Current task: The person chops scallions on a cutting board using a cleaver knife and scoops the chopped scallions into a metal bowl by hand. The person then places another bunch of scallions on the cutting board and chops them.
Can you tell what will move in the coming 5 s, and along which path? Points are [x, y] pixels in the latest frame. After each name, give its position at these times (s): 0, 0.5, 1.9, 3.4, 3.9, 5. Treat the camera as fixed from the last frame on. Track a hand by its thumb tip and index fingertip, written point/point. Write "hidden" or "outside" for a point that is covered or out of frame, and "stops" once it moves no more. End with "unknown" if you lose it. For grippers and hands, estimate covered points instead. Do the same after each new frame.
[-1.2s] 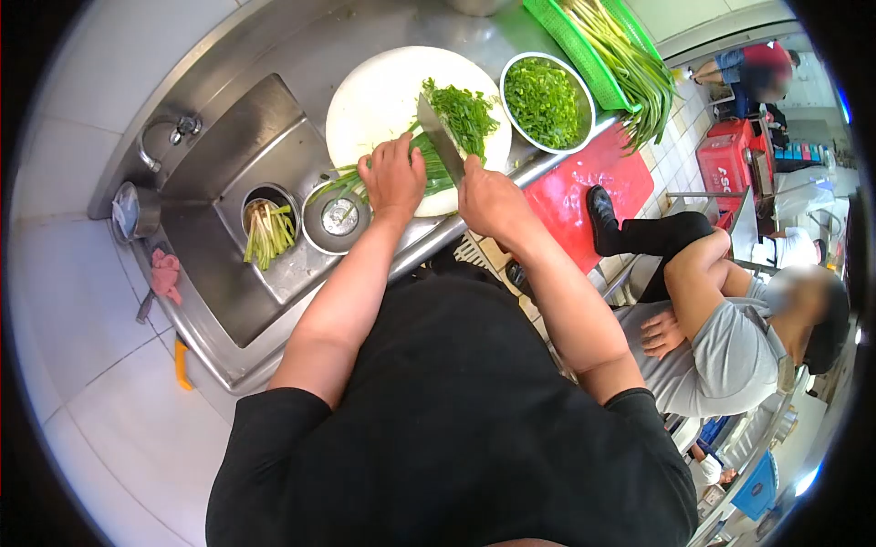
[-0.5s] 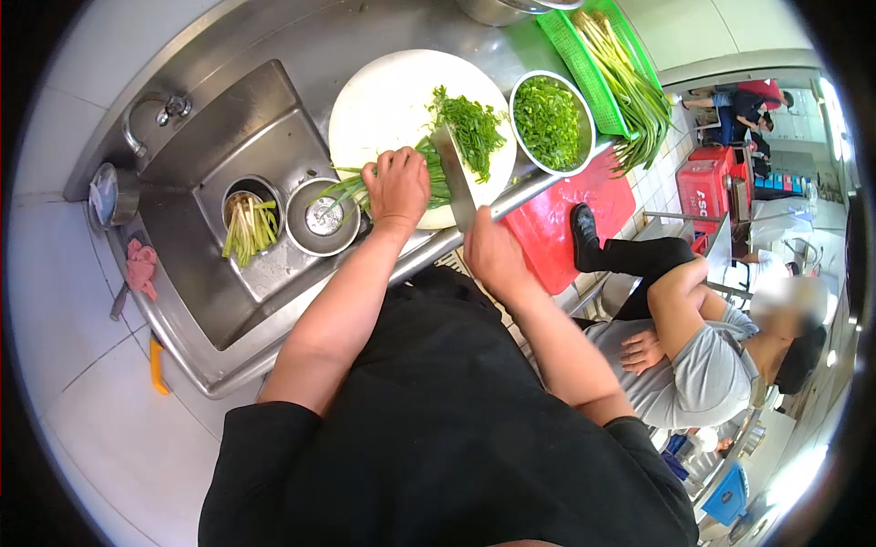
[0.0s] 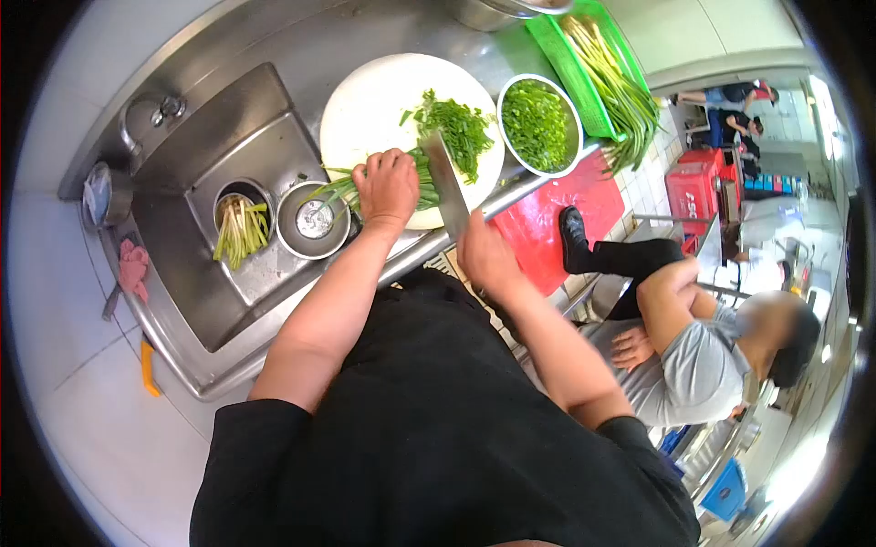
steel cleaver: [446, 183] [438, 166] [427, 152] [448, 161] [449, 159] [448, 196]
bunch of green scallion tops: [387, 185] [385, 185] [386, 188] [405, 171] [406, 176] [384, 182]
left hand: [412, 162]/[409, 158] [411, 163]/[408, 156] [408, 161]/[400, 158] [394, 95]/[388, 101] [416, 156]/[413, 150] [407, 168]/[401, 160]
right hand: [464, 232]/[474, 224] [460, 214]/[469, 201] [453, 194]/[459, 185] [472, 205]/[478, 199] [470, 205]/[475, 201] [476, 243]/[483, 231]

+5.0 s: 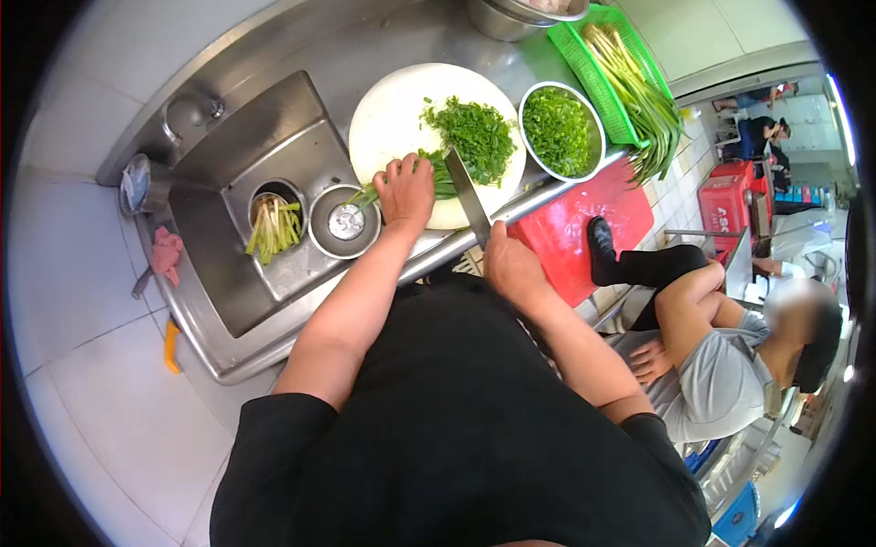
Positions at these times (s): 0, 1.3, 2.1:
steel cleaver: [468, 197] [452, 173] [436, 130]
right hand: [495, 243]/[502, 231] [478, 209]/[483, 197] [464, 151]/[471, 144]

